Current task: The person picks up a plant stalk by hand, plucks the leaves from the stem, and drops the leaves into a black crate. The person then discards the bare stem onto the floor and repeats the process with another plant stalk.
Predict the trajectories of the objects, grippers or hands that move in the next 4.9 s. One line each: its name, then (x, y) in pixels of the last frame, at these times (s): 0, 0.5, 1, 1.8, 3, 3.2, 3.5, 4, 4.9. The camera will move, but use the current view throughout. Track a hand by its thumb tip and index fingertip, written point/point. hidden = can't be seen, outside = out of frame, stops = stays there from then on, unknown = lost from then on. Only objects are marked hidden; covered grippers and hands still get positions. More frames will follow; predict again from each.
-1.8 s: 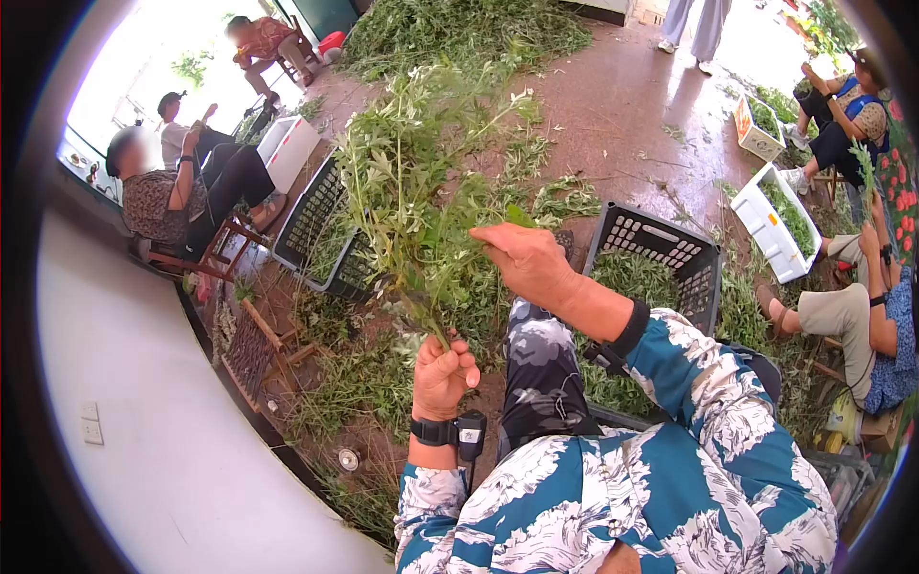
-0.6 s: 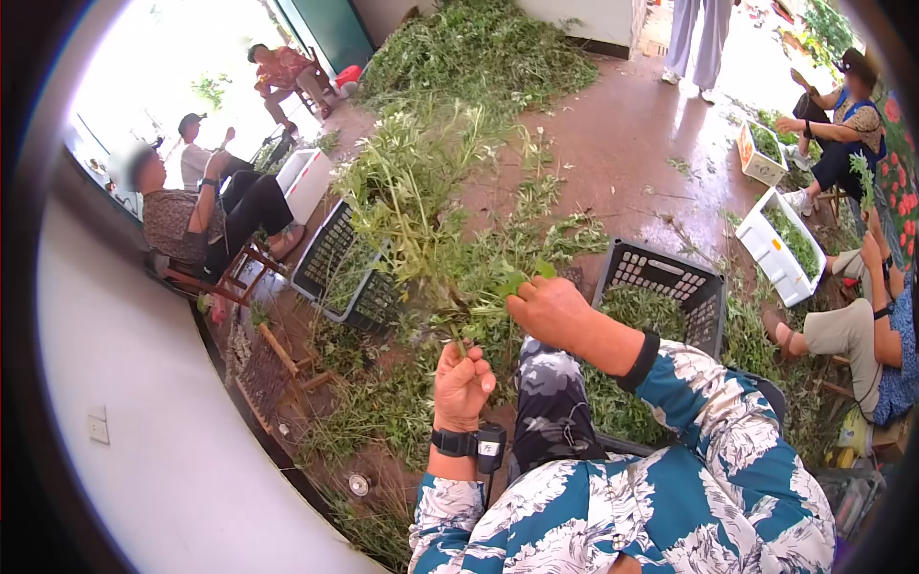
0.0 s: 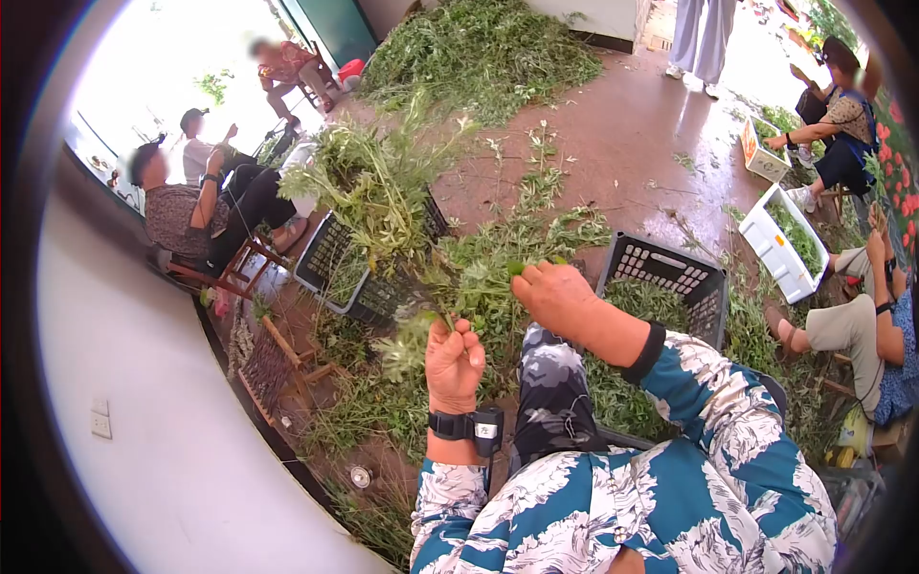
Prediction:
large bushy mugwort stalk: (376, 201) (438, 206) (393, 191) (314, 197) (331, 197) (329, 200) (336, 190) (358, 195) (591, 200)
broad-leaved green vine: (510, 271) (513, 251) (489, 260) (482, 266) (512, 264) (508, 253) (542, 245) (562, 223) (795, 202)
slender mugwort sprig: hidden hidden hidden (482, 299) (486, 299) (500, 285) (522, 267) (535, 247) (777, 233)
left hand: (451, 336)/(441, 318) (474, 341)/(465, 325) (459, 330)/(448, 318) (437, 312)/(425, 301) (401, 318)/(408, 307) (397, 322)/(398, 308) (369, 340)/(362, 326) (390, 330)/(389, 320) (540, 319)/(540, 314)
right hand: (532, 301)/(529, 293) (541, 235)/(527, 218) (530, 248)/(513, 236) (531, 243)/(521, 240) (539, 231)/(525, 224) (542, 226)/(531, 217) (570, 219)/(565, 211) (589, 205)/(581, 196) (843, 220)/(839, 199)

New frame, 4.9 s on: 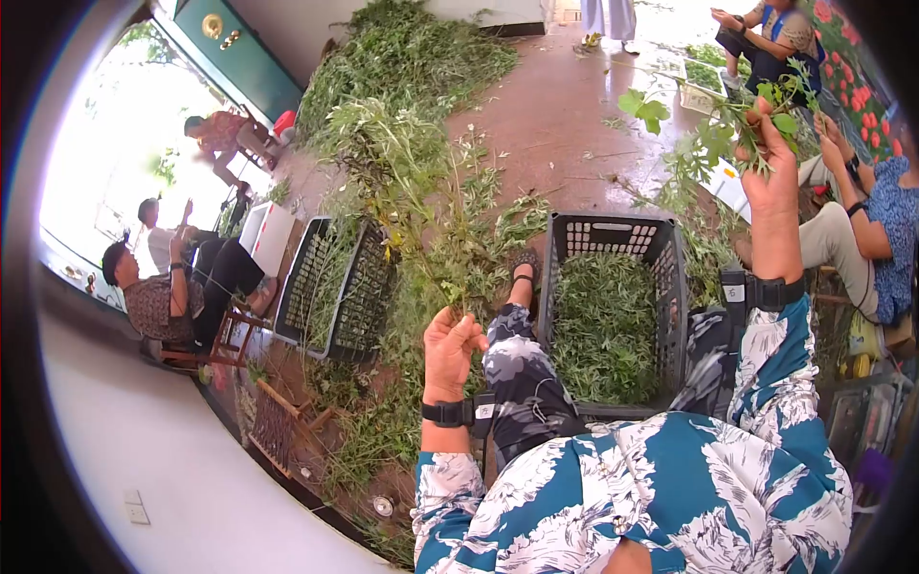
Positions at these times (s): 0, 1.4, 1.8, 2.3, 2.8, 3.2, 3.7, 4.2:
large bushy mugwort stalk: (416, 201) (380, 188) (446, 172) (569, 230) (573, 241) (575, 218) stops
broad-leaved green vine: (707, 122) (685, 171) (701, 179) (706, 187) (701, 194) (676, 209) (663, 217) (655, 227)
slender mugwort sprig: (696, 161) (680, 208) (695, 208) (699, 211) (702, 219) (681, 223) (658, 231) (661, 241)
left hand: (467, 318)/(466, 313) (392, 273)/(393, 273) (448, 254)/(449, 252) (534, 272)/(534, 268) (522, 292)/(527, 283) (547, 285)/(543, 262) (623, 249)/(621, 235) (611, 243)/(606, 249)
right hand: (767, 121)/(756, 101) (739, 164)/(733, 152) (745, 176)/(739, 162) (749, 184)/(743, 170) (739, 186)/(732, 174) (703, 192)/(695, 182) (682, 204)/(671, 196) (677, 210)/(668, 200)

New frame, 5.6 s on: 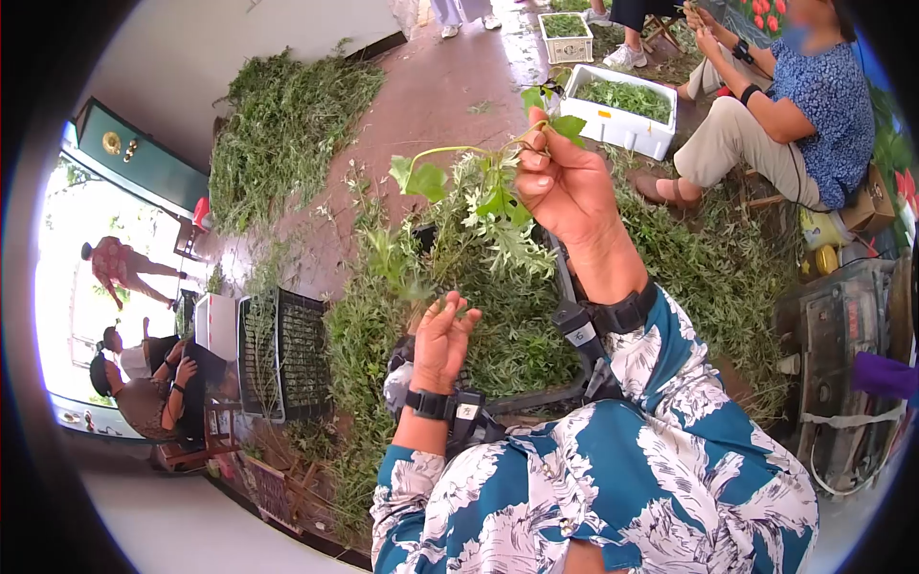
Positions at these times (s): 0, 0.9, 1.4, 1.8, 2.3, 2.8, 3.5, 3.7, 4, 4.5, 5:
broad-leaved green vine: (488, 169) (436, 208) (566, 123) (282, 568) hidden hidden hidden hidden hidden hidden hidden
slender mugwort sprig: (467, 251) (410, 314) (421, 356) (403, 369) (375, 389) (339, 413) (383, 348) (392, 320) (424, 284) (432, 284) (448, 290)
left hand: (450, 306)/(447, 295) (391, 319)/(395, 319) (402, 356)/(412, 356) (400, 402)/(408, 394) (352, 416)/(358, 407) (319, 424)/(324, 418) (370, 361)/(374, 356) (382, 343)/(383, 335) (400, 326)/(401, 315) (384, 325)/(405, 319) (378, 343)/(407, 328)
right hand: (556, 128)/(540, 112) (506, 149)/(481, 135) (538, 137)/(528, 128) (335, 573)/outside (305, 520)/(275, 525) (370, 391)/(330, 373) (436, 354)/(416, 338) (455, 312)/(436, 305) (477, 279)/(461, 275) (489, 256)/(469, 248) (498, 246)/(485, 243)

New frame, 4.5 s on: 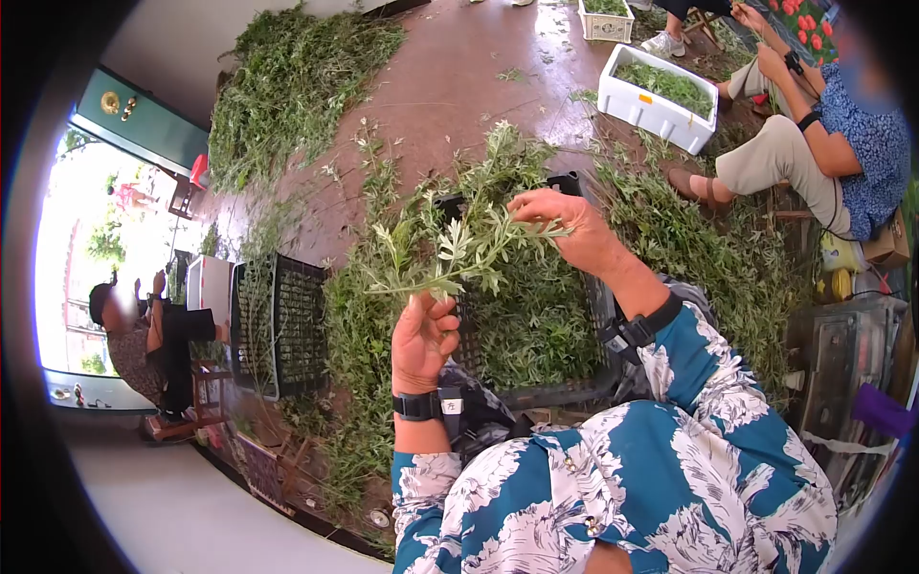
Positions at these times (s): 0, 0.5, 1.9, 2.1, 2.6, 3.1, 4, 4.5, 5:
slender mugwort sprig: (467, 255) (488, 264) (555, 220) (564, 209) (554, 203) (558, 208) (539, 222) (558, 206) (559, 209)
left hand: (404, 299)/(428, 293) (400, 321)/(434, 305) (474, 324)/(483, 312) (487, 309)/(490, 294) (520, 273)/(536, 275) (527, 297)/(529, 298) (561, 295)/(550, 278) (520, 290)/(520, 291) (515, 298)/(525, 297)
right hand: (538, 229)/(517, 218) (547, 219)/(535, 214) (587, 169)/(574, 150) (573, 188)/(557, 167) (550, 220)/(529, 204) (575, 186)/(559, 169) (531, 229)/(521, 229) (562, 189)/(546, 193) (559, 195)/(542, 197)

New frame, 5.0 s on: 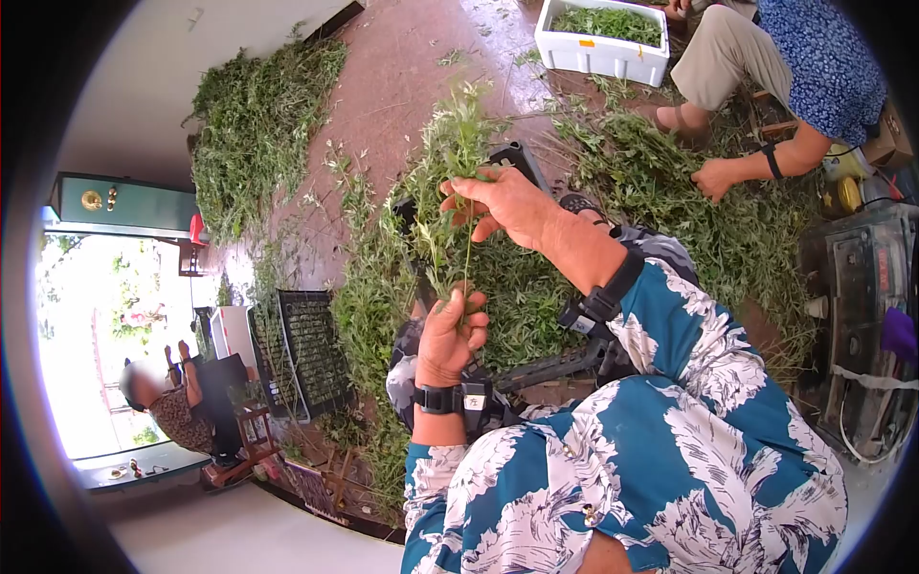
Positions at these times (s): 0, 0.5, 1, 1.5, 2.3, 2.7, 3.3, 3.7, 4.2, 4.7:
slender mugwort sprig: (468, 194) (456, 197) (462, 202) (463, 197) (456, 206) (457, 205) (444, 218) stops
left hand: (450, 292)/(464, 287) (451, 292)/(452, 286) (445, 295)/(440, 289) (446, 299)/(440, 292) (445, 316)/(445, 317) (446, 318)/(445, 316) (445, 324)/(444, 325) (443, 328)/(438, 324) (438, 339)/(436, 335) (446, 340)/(447, 325)
right hand: (455, 183)/(445, 189) (447, 198)/(449, 203) (461, 222)/(445, 204) (465, 210)/(445, 189) (454, 249)/(439, 225) (463, 241)/(440, 216) (453, 258)/(430, 225) (470, 229)/(448, 195) (456, 233)/(435, 196) (454, 229)/(437, 188)

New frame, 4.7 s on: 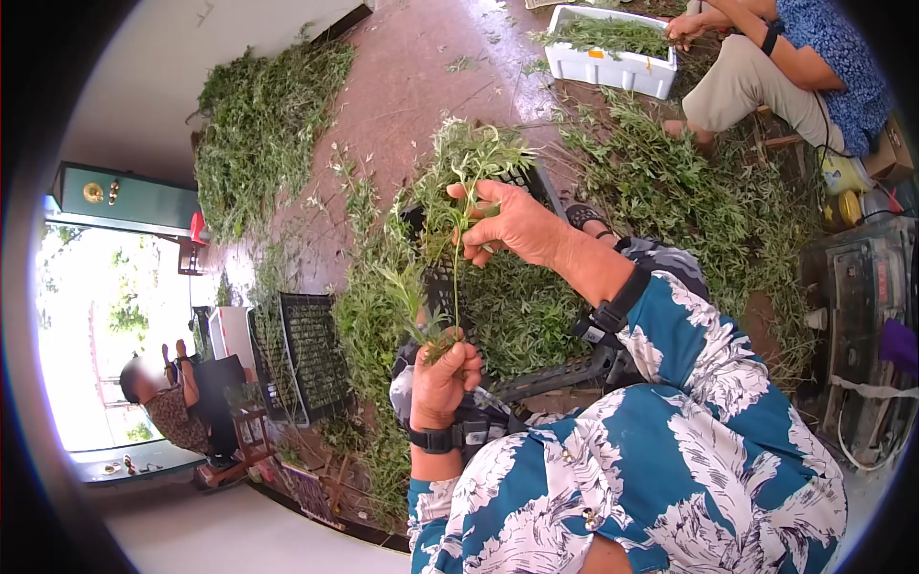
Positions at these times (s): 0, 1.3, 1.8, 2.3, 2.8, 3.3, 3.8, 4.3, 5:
slender mugwort sprig: (462, 222) (461, 238) (464, 236) (452, 228) (455, 239) (465, 242) (457, 236) (459, 240) (452, 250)
left hand: (457, 346)/(458, 332) (463, 343)/(463, 343) (468, 340)/(468, 340) (449, 343)/(445, 337) (451, 347)/(448, 340) (454, 348)/(447, 338) (427, 359)/(425, 346) (425, 359)/(425, 349) (414, 380)/(408, 372)
right hand: (470, 236)/(453, 194) (474, 255)/(453, 224) (476, 250)/(455, 215) (489, 218)/(473, 184) (472, 241)/(456, 204) (475, 238)/(458, 196) (481, 227)/(464, 189) (475, 238)/(445, 185) (485, 232)/(461, 212)

